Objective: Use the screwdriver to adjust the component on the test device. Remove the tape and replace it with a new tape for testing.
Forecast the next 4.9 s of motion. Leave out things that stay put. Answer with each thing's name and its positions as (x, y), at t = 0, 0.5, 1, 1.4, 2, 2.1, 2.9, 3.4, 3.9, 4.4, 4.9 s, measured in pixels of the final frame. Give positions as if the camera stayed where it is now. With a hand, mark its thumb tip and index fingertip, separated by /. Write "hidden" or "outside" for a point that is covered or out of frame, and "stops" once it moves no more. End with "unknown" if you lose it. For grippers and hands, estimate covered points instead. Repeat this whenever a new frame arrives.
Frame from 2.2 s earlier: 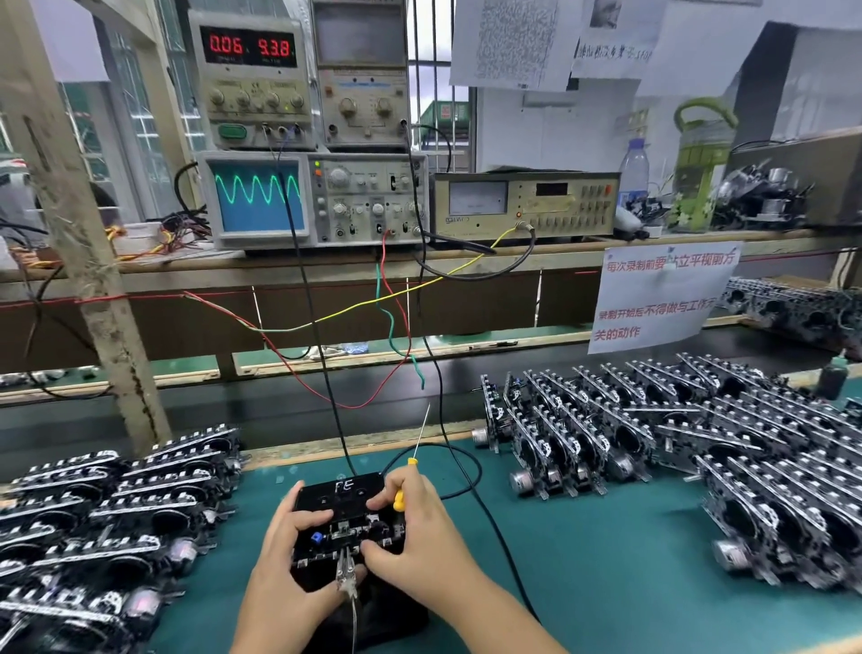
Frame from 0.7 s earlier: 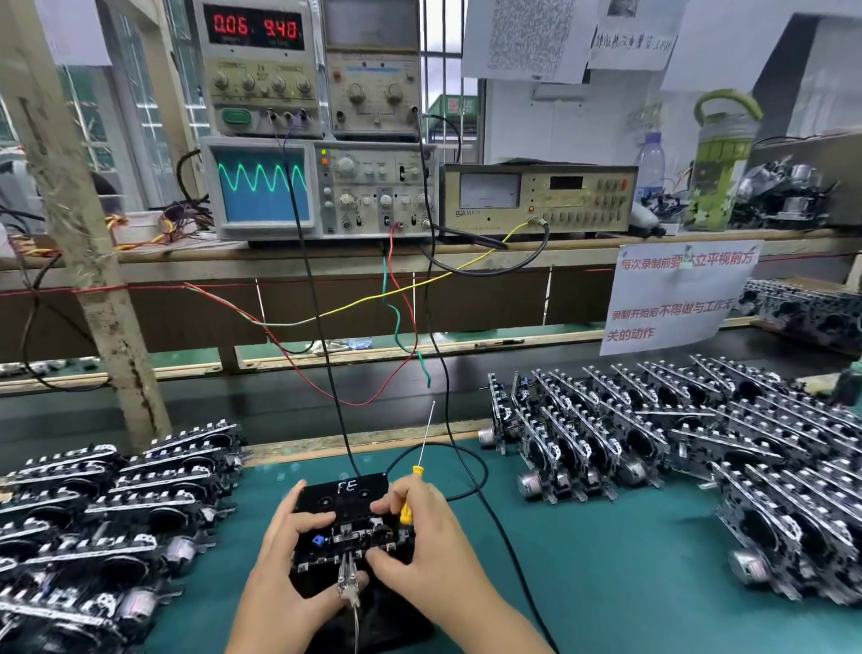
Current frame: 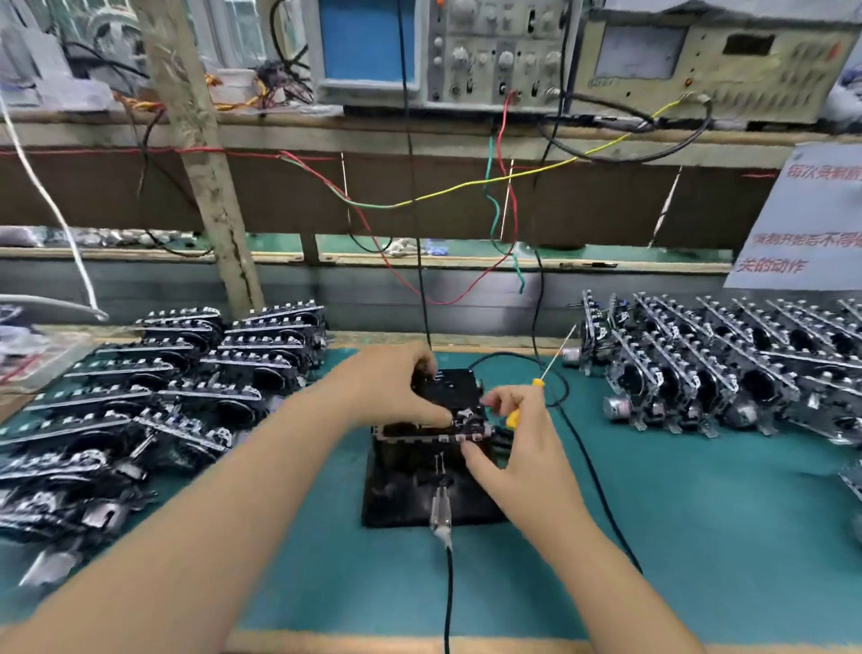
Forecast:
yellow-handled screwdriver: (536, 386) (532, 380) (528, 378) (509, 380) (612, 362) (665, 379) outside (557, 375) (293, 479) (382, 368) (436, 349)
black cassette tape marked FE: (442, 391) (438, 387) (425, 362) (333, 440) (329, 460) stops
metal cassette deck mechanism: (434, 422) (431, 420) (430, 412) (428, 411) (515, 368) (571, 393) (839, 470) hidden hidden hidden hidden
metal cassette deck mechanism: (178, 438) (178, 438) (178, 438) (178, 438) (178, 438) (178, 438) (178, 438) (178, 438) (202, 454) (314, 349) (403, 403)
left hand: (448, 414)/(432, 373) (440, 382)/(425, 360) (428, 347)/(411, 334) (323, 438)/(331, 421) (475, 387)/(482, 322) (546, 401)/(550, 338) (818, 555)/(817, 462) (447, 391)/(422, 307) (222, 466)/(208, 425) (363, 411)/(359, 380) (389, 451)/(378, 336)
right hand: (464, 445)/(494, 416) (468, 439)/(488, 413) (461, 444)/(484, 414) (462, 443)/(473, 419) (528, 382)/(591, 367) (575, 388)/(642, 383) outside (486, 417)/(499, 378) (252, 509)/(247, 486) (338, 406)/(370, 372) (427, 437)/(432, 380)

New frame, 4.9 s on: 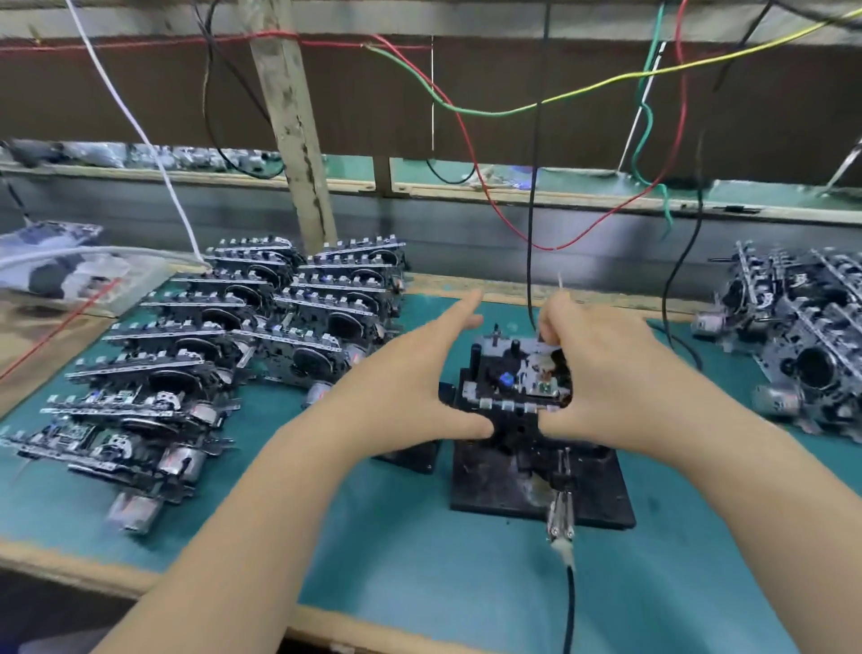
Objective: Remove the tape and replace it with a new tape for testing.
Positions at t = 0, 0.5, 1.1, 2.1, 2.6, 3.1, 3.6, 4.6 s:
yellow-handled screwdriver: (562, 310) (573, 302) (636, 341) (645, 350) (654, 345) (646, 344) (639, 354) (646, 364)
black cassette tape marked FE: (414, 454) (414, 454) (414, 454) (416, 366) (565, 358) (563, 355) (551, 362) (547, 359)
metal cassette deck mechanism: (519, 378) (524, 378) (543, 388) (545, 390) (563, 406) stops
metal test probe with cable: (560, 515) (560, 515) (560, 515) (560, 515) (560, 515) (560, 515) (560, 515) (561, 452)
left hand: (493, 431)/(484, 286) (491, 430)/(483, 303) (495, 430)/(490, 321) (424, 396)/(401, 360) (526, 370)/(558, 334) (539, 373)/(557, 341) (520, 420)/(541, 337) (571, 457)/(558, 386)
right hand: (538, 418)/(553, 349) (549, 420)/(561, 353) (605, 447)/(625, 356) (599, 447)/(629, 364) (604, 356)/(629, 350) (587, 334)/(625, 335) (572, 347)/(616, 341) (577, 351)/(623, 348)

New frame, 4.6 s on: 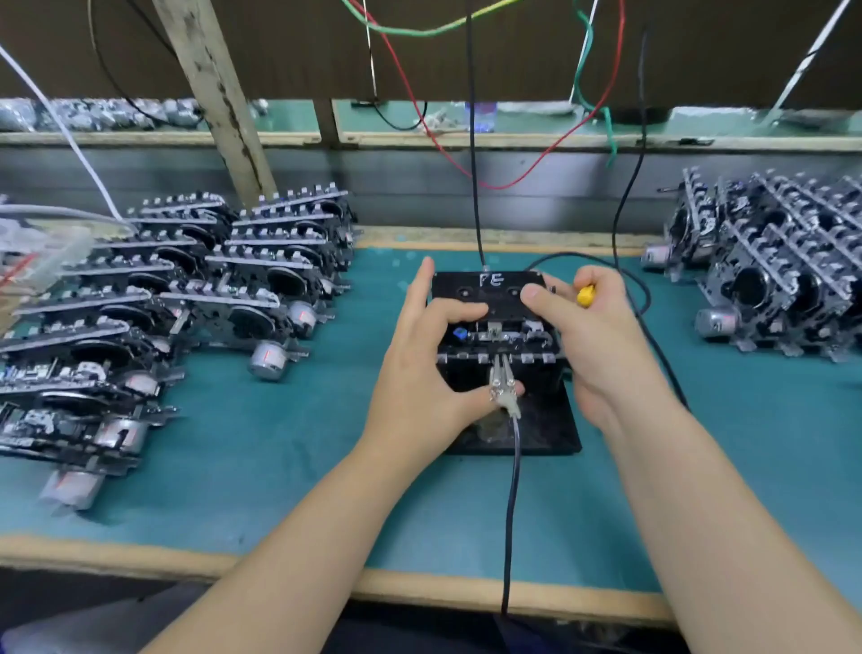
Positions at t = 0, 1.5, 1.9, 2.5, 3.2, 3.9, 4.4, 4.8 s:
yellow-handled screwdriver: (587, 294) (622, 286) (618, 294) (602, 318) (619, 302) (623, 298) (617, 295) (659, 289)
metal test probe with cable: (502, 384) (502, 381) (496, 380) (500, 381) (499, 380) (498, 378) (496, 378) (507, 450)
left hand: (518, 391)/(499, 321) (524, 409)/(503, 315) (517, 402)/(502, 321) (528, 404)/(513, 327) (522, 399)/(506, 320) (524, 396)/(501, 322) (514, 395)/(496, 318) (491, 318)/(491, 316)
right hand: (520, 286)/(566, 280) (554, 314)/(559, 302) (565, 341)/(571, 320) (572, 343)/(576, 309) (544, 344)/(564, 320) (530, 370)/(553, 322) (534, 363)/(560, 323) (539, 364)/(591, 314)

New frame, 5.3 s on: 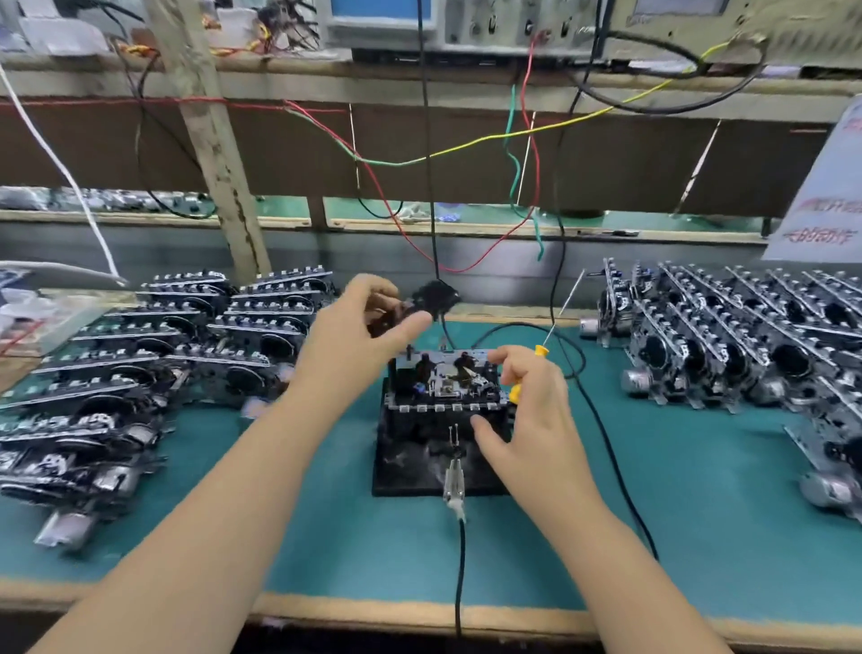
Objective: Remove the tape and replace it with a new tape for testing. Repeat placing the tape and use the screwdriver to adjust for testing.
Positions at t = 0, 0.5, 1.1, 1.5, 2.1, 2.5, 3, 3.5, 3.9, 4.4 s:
yellow-handled screwdriver: (539, 353) (499, 341) (773, 360) outside (471, 374) (390, 383) (345, 395) (330, 413) (368, 369) (482, 343)
black cassette tape marked FE: (418, 306) (365, 401) (332, 435) stops
metal cassette deck mechanism: (447, 382) (441, 380) (689, 401) (841, 441) hidden hidden hidden hidden hidden hidden
metal cassette deck mechanism: (229, 379) (229, 379) (229, 379) (229, 379) (229, 379) (230, 382) (300, 368) (292, 386) (311, 347) (430, 382)
left hand: (426, 317)/(398, 301) (354, 374)/(366, 369) (642, 380)/(644, 339) (813, 528)/(802, 439) (324, 352)/(329, 318) (249, 393)/(230, 354) (311, 377)/(292, 341) (295, 367)/(271, 359) (321, 333)/(269, 311) (399, 432)/(390, 329)
right hand: (479, 420)/(497, 384) (479, 408)/(476, 384) (671, 368)/(744, 362) (825, 457)/outside (431, 387)/(438, 384) (354, 403)/(358, 400) (321, 425)/(333, 405) (309, 427)/(325, 411) (272, 410)/(362, 369) (443, 425)/(470, 358)

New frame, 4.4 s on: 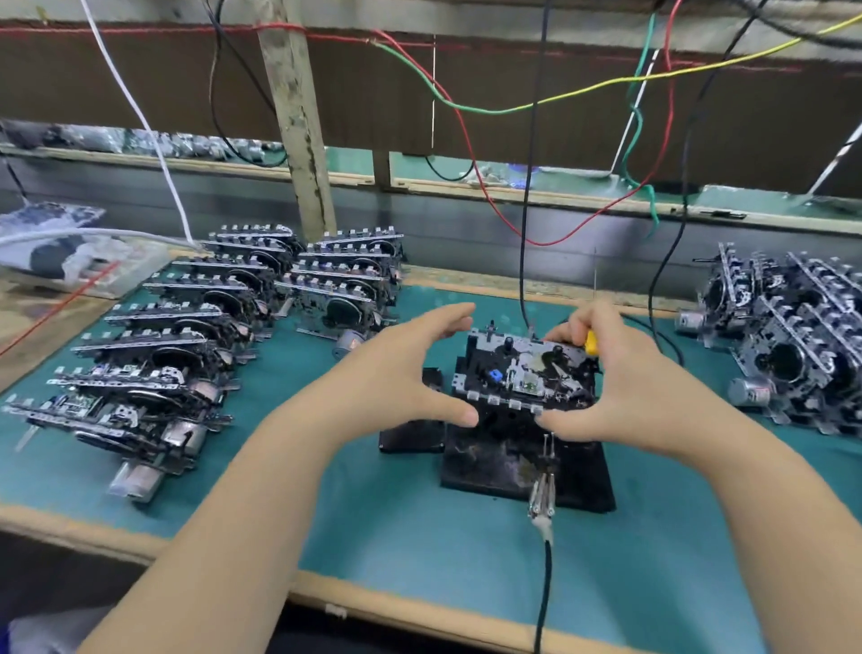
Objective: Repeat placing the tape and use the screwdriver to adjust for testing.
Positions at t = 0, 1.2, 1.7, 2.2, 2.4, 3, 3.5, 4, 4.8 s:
yellow-handled screwdriver: (593, 334) (632, 347) (636, 353) (639, 347) (636, 352) (635, 360) (634, 361) (634, 364) (657, 349)
black cassette tape marked FE: (412, 429) (390, 392) (526, 327) (549, 348) (543, 349) (540, 346) (539, 347) (539, 346) (546, 342)
metal cassette deck mechanism: (525, 373) (538, 377) (544, 381) (547, 389) (549, 391) (542, 389) (544, 390) (545, 391) (553, 385)
metal test probe with cable: (543, 496) (543, 496) (543, 496) (543, 496) (543, 496) (543, 496) (547, 432) stops
left hand: (480, 424)/(474, 306) (394, 420)/(400, 376) (506, 362)/(517, 331) (527, 359)/(541, 351) (528, 388)/(541, 343) (516, 426)/(534, 363) (547, 441)/(541, 367) (561, 439)/(546, 363) (554, 442)/(542, 361)
right hand: (534, 424)/(575, 351) (581, 431)/(616, 362) (583, 430)/(623, 367) (580, 335)/(625, 343) (575, 344)/(620, 344) (575, 344)/(621, 348) (576, 346)/(621, 351) (572, 355)/(615, 359) (601, 360)/(596, 357)

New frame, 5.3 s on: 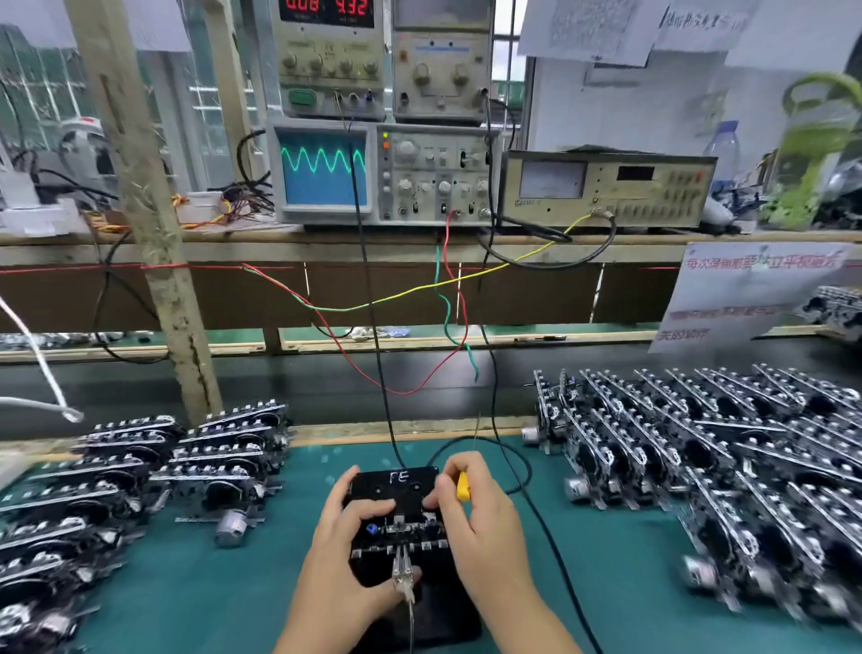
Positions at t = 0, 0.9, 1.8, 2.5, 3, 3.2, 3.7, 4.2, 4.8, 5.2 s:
yellow-handled screwdriver: (463, 485) (463, 487) (466, 469) (465, 471) (466, 470) (465, 471) (465, 468) (477, 467) (442, 484) (509, 449)
black cassette tape marked FE: (396, 492) (404, 502) (404, 503) (403, 501) (404, 503) (403, 502) (401, 500) (397, 502) (321, 476) (281, 570)
metal cassette deck mechanism: (401, 531) (400, 535) (401, 536) (404, 534) (405, 536) (404, 535) (403, 533) (408, 531) (389, 518) (444, 471)
metal test probe with cable: (403, 569) (403, 569) (403, 571) (403, 568) (403, 570) (404, 569) (403, 569) (406, 638) stops
left hand: (421, 588)/(399, 507) (422, 584)/(406, 512) (422, 586)/(406, 509) (415, 581)/(400, 511) (417, 581)/(402, 507) (414, 583)/(399, 505) (414, 585)/(401, 508) (389, 513)/(395, 509) (336, 476)/(315, 474) (410, 497)/(404, 458)
right hand: (440, 481)/(441, 492) (435, 495)/(444, 488) (429, 534)/(438, 497) (424, 553)/(436, 499) (424, 553)/(436, 501) (424, 553)/(436, 501) (426, 551)/(434, 502) (425, 550)/(442, 501) (418, 548)/(417, 519) (454, 477)/(497, 458)

